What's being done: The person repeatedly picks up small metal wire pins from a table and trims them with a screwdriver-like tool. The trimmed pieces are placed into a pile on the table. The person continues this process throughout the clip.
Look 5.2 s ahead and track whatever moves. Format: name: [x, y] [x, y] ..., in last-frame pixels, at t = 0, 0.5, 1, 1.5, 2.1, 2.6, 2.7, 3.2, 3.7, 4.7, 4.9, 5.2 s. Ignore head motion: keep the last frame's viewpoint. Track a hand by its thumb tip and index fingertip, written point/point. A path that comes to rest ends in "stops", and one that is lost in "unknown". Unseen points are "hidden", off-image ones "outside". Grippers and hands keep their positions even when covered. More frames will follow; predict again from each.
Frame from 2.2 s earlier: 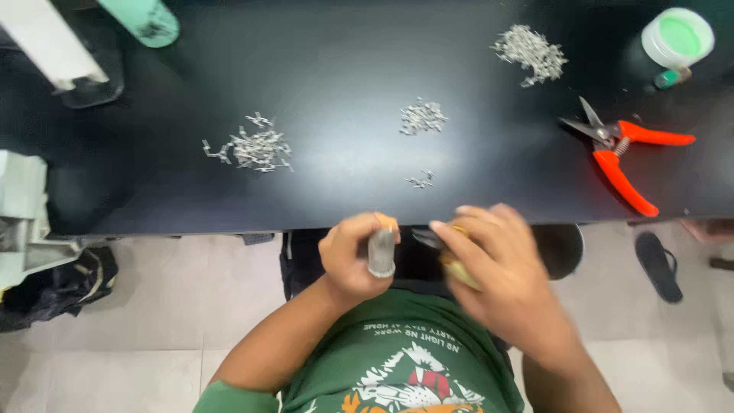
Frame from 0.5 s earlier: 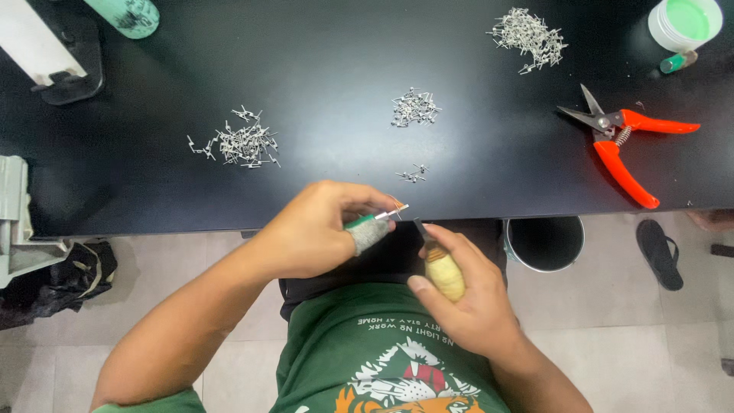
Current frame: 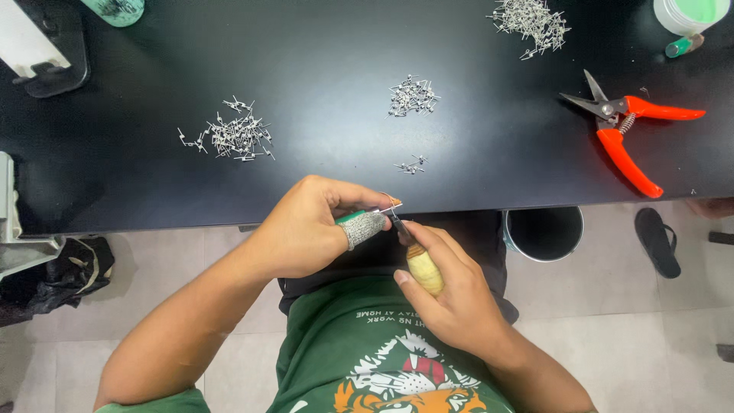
green-handled pin holder tool: [351, 217] [352, 223] [350, 221] [350, 221] [355, 231] [349, 232] [350, 236] hidden hidden [360, 267] hidden hidden
left hand: [385, 224]/[399, 207] [385, 227]/[401, 215] [372, 226]/[396, 219] [374, 223]/[397, 217] [368, 236]/[396, 227] [379, 238]/[387, 218] [356, 246]/[385, 216] [346, 239]/[385, 225] [346, 233]/[377, 224] [373, 241]/[383, 233] [372, 237]/[379, 235] [375, 237]/[375, 227]
right hand: [401, 272]/[403, 224] [405, 268]/[409, 223] [400, 277]/[402, 229] [396, 284]/[399, 238] [403, 281]/[404, 238] [403, 282]/[403, 236] [401, 282]/[402, 235] [400, 280]/[402, 234] [413, 276]/[408, 229] [414, 279]/[399, 238] [413, 277]/[398, 237] [421, 267]/[406, 232]

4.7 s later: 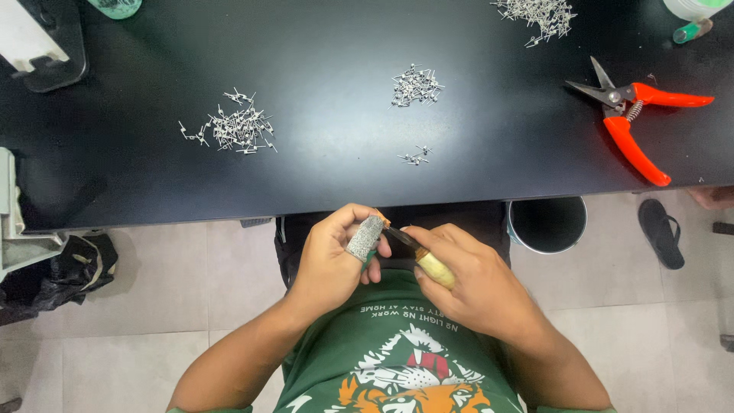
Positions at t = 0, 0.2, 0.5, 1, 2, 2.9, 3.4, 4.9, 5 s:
cream-handled pliers-like tool: [428, 262] [426, 261] [427, 258] [472, 266] [509, 151] [535, 121] [535, 121] [506, 122] [495, 138]
orange-handled snips: [627, 108] [627, 108] [627, 108] [627, 108] [627, 108] [445, 216] [431, 222] [641, 110] [641, 110]
green-handled pin holder tool: [365, 259] hidden hidden hidden hidden [403, 217] [399, 220] [236, 166] [214, 153]
small metal wire pin: hidden hidden hidden [390, 280] [394, 268] [413, 160] hidden hidden hidden
left hand: [377, 233]/[387, 225] [376, 229]/[383, 227] [379, 229]/[379, 219] [382, 284]/[373, 287] [383, 277]/[380, 273] [397, 165]/[409, 170] [402, 187]/[406, 179] [256, 138]/[257, 134] [232, 132]/[224, 126]
right hand: [419, 271]/[403, 230] [418, 269]/[402, 230] [426, 259]/[410, 223] [466, 265]/[438, 260] [496, 165]/[502, 119] [444, 245]/[456, 183] [429, 242]/[438, 184] [487, 138]/[489, 90] [449, 167]/[475, 90]

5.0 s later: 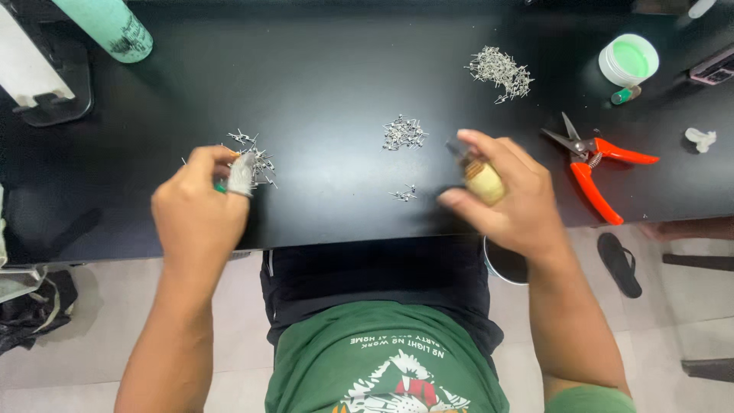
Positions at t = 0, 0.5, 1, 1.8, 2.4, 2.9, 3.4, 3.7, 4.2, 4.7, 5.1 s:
cream-handled pliers-like tool: [479, 177] [396, 184] [485, 154] [475, 246] [437, 269] [433, 270] [431, 269] [433, 266] [427, 264] [435, 267] [435, 273]
green-handled pin holder tool: [221, 186] [245, 192] hidden hidden [365, 242] [367, 241] [365, 239] [363, 237] [361, 234] stops
left hand: [239, 166]/[233, 161] [273, 175]/[250, 152] [399, 222]/[407, 209] [411, 245]/[427, 235] [400, 239]/[406, 214] [395, 239]/[404, 209] [373, 235]/[399, 206] [373, 221]/[398, 204] [393, 232]/[404, 216] [369, 236]/[398, 214] [365, 246]/[399, 217]
right hand: [439, 200]/[461, 136] [401, 197]/[393, 178] [439, 156]/[458, 135] [431, 238]/[456, 218] [417, 275]/[421, 233] [414, 277]/[418, 234] [414, 276]/[415, 233] [415, 275]/[416, 230] [408, 267]/[411, 227] [417, 273]/[418, 230] [417, 281]/[415, 237]

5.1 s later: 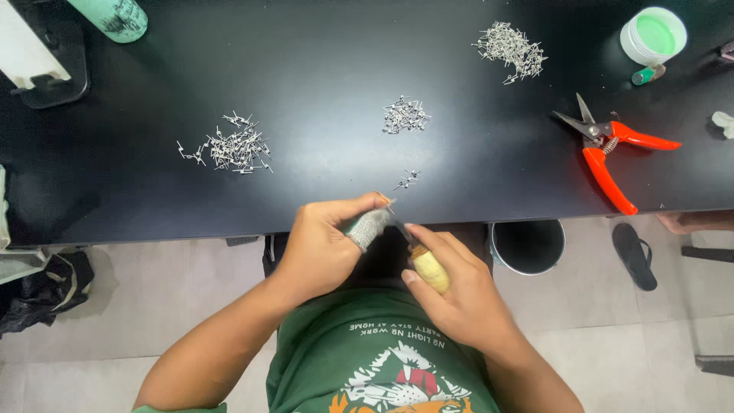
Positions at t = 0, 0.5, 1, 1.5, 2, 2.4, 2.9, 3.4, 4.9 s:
green-handled pin holder tool: [347, 226] [351, 234] [354, 235] [358, 236] [362, 237] [359, 245] [357, 241] [355, 236] hidden
small metal wire pin: [390, 204] [392, 213] [388, 206] [384, 220] [394, 212] [389, 216] [395, 217] [396, 217] hidden
left hand: [356, 236]/[391, 206] [363, 237]/[393, 216] [363, 228]/[380, 213] [379, 239]/[375, 207] [379, 221]/[384, 211] [351, 235]/[385, 226] [388, 233]/[401, 216] [388, 237]/[403, 228] [380, 224]/[391, 220]

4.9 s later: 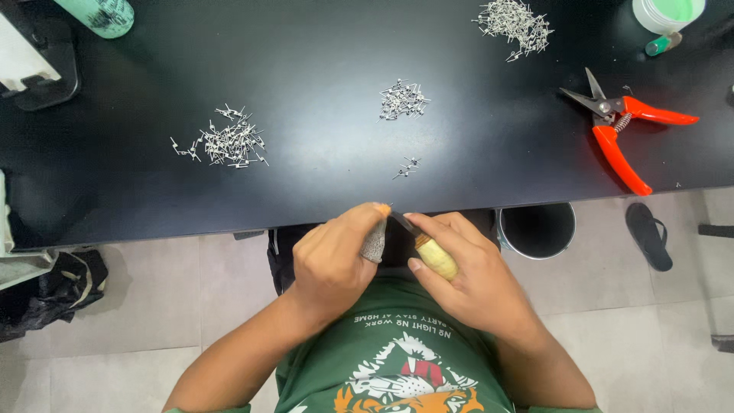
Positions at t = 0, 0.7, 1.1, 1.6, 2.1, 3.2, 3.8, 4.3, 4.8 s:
cream-handled pliers-like tool: [431, 251] [420, 251] [462, 269] [455, 293] [506, 213] [417, 144] [433, 148] [422, 137] [465, 118]
green-handled pin holder tool: hidden hidden hidden hidden hidden [300, 206] [326, 200] [325, 200] [346, 202]
left hand: [380, 214]/[392, 209] [376, 212]/[376, 207] [375, 299]/[381, 287] [366, 316]/[359, 325] [349, 274]/[362, 247] [329, 190]/[317, 161] [350, 185]/[345, 162] [348, 187]/[342, 164] [365, 197]/[369, 169]
right hand: [411, 263]/[410, 216] [411, 252]/[404, 214] [446, 270]/[435, 262] [445, 282]/[415, 286] [473, 198]/[491, 167] [408, 162]/[401, 143] [420, 164]/[417, 147] [420, 163]/[418, 136] [430, 147]/[437, 112]

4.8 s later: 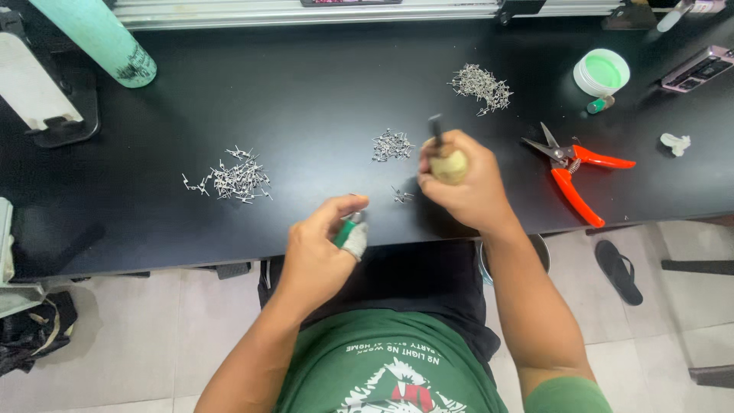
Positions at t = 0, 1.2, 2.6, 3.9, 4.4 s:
cream-handled pliers-like tool: [446, 161] [442, 253] [417, 279] [409, 287] [411, 290]
green-handled pin holder tool: [345, 232] [363, 260] hidden [349, 255] [348, 256]
small metal wire pin: hidden [404, 243] [384, 234] [385, 241] [385, 243]
left hand: [362, 228]/[366, 202] [395, 252]/[405, 237] [371, 250]/[386, 232] [364, 257]/[386, 240] [360, 260]/[385, 241]
right hand: [417, 184]/[423, 155] [404, 264]/[429, 231] [404, 285]/[403, 247] [395, 300]/[397, 262] [396, 303]/[397, 263]

